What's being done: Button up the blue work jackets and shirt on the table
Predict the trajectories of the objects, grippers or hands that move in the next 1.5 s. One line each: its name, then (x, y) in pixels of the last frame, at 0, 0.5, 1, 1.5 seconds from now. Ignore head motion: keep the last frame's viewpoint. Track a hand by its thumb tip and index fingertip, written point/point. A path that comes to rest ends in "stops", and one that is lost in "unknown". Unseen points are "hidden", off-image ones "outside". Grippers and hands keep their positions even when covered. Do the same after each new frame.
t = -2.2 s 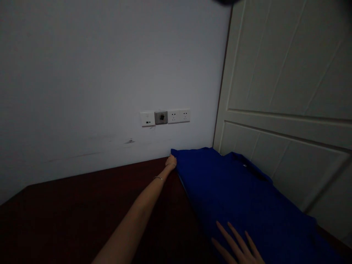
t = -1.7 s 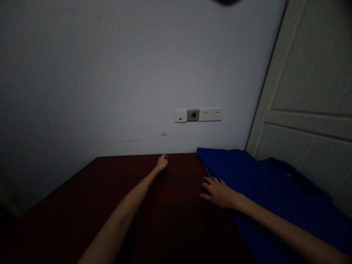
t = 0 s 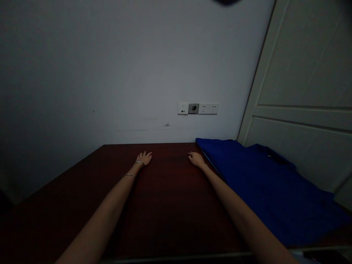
left hand: (152, 156)/(151, 153) (152, 156)/(151, 153) (161, 148)/(157, 150) (189, 146)/(189, 148)
right hand: (190, 156)/(188, 154) (190, 156)/(188, 154) (205, 156)/(206, 149) (209, 155)/(207, 151)

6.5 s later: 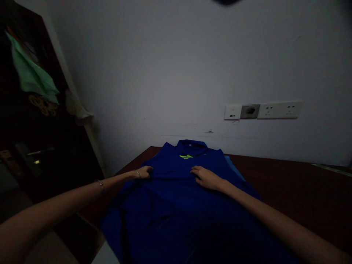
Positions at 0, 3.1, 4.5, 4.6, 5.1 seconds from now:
blue work jacket with reflective stripes: (181, 202) (192, 187) (208, 189) (209, 189) (206, 192)
left hand: (147, 178)/(154, 170) (137, 137)/(135, 135) (206, 159)/(209, 161) stops
right hand: (196, 179)/(189, 174) (216, 165)/(217, 159) (232, 163)/(228, 160) (224, 162)/(220, 161) (226, 223)/(217, 210)

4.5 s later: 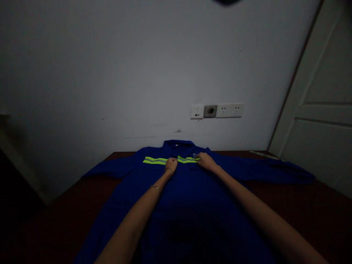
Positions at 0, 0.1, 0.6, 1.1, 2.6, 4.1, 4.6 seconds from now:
blue work jacket with reflective stripes: (179, 192) (179, 192) (177, 196) (180, 211) (175, 194) (176, 196) (183, 192)
left hand: (176, 161)/(179, 162) (176, 160)/(179, 163) (176, 161)/(178, 161) (168, 170)/(172, 169) (89, 174)/(87, 178) (177, 166)/(174, 164) (186, 145)/(189, 140)
right hand: (198, 161)/(195, 159) (192, 162)/(188, 162) (193, 239)/(185, 222) outside (207, 211)/(210, 220) (190, 168)/(186, 164) (196, 143)/(197, 132)

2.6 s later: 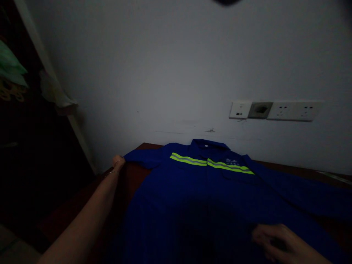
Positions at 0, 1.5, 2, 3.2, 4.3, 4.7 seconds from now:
blue work jacket with reflective stripes: (201, 197) (207, 202) (217, 202) (226, 197) stops
left hand: (125, 159)/(123, 161) (209, 169)/(205, 166) (226, 149)/(229, 143) (239, 158)/(235, 152) (246, 156)/(245, 156) (244, 157)/(243, 158)
right hand: (256, 239)/(258, 250) (233, 178)/(224, 171) (244, 149)/(244, 135) (244, 156)/(243, 153) (249, 152)/(248, 154) (249, 152)/(249, 154)

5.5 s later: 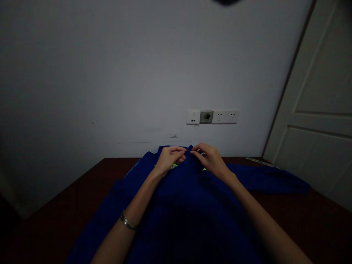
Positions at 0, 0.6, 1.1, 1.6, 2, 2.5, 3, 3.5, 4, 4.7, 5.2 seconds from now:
left hand: (185, 152)/(187, 153) (185, 153)/(188, 152) (186, 154)/(189, 152) (186, 155)/(188, 152) (185, 154)/(187, 152) (185, 153)/(187, 152) (183, 155)/(185, 156) (183, 155)/(183, 157) stops
right hand: (192, 153)/(191, 153) (190, 151)/(190, 146) (188, 150)/(188, 148) (189, 149)/(190, 151) (188, 150)/(190, 150) (190, 147)/(191, 150) (188, 155)/(186, 154) (188, 154)/(188, 154) (188, 155)/(188, 155) (187, 155)/(187, 156) (187, 152)/(190, 155)

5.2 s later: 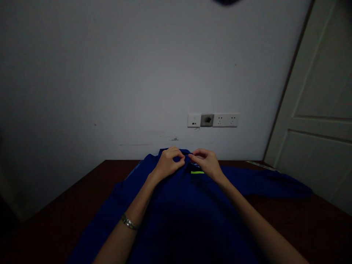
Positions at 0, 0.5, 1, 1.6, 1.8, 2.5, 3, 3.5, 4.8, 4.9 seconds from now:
blue work jacket with reflective stripes: (181, 203) (181, 203) (181, 203) (181, 203) (181, 204) (181, 211) (174, 215) stops
left hand: (183, 159)/(185, 161) (184, 161)/(185, 163) (183, 160)/(183, 163) (179, 153)/(178, 154) (180, 154)/(180, 155) (155, 149)/(154, 142) (71, 119)/(40, 107) (160, 135)/(157, 125) (174, 175)/(175, 178) (175, 174)/(175, 178)
right hand: (189, 155)/(192, 158) (188, 160)/(187, 162) (189, 158)/(189, 159) (192, 154)/(194, 156) (191, 155)/(192, 156) (197, 151)/(195, 153) (200, 150)/(197, 150) (197, 153)/(194, 152) (180, 175)/(177, 176) (179, 176)/(177, 176)

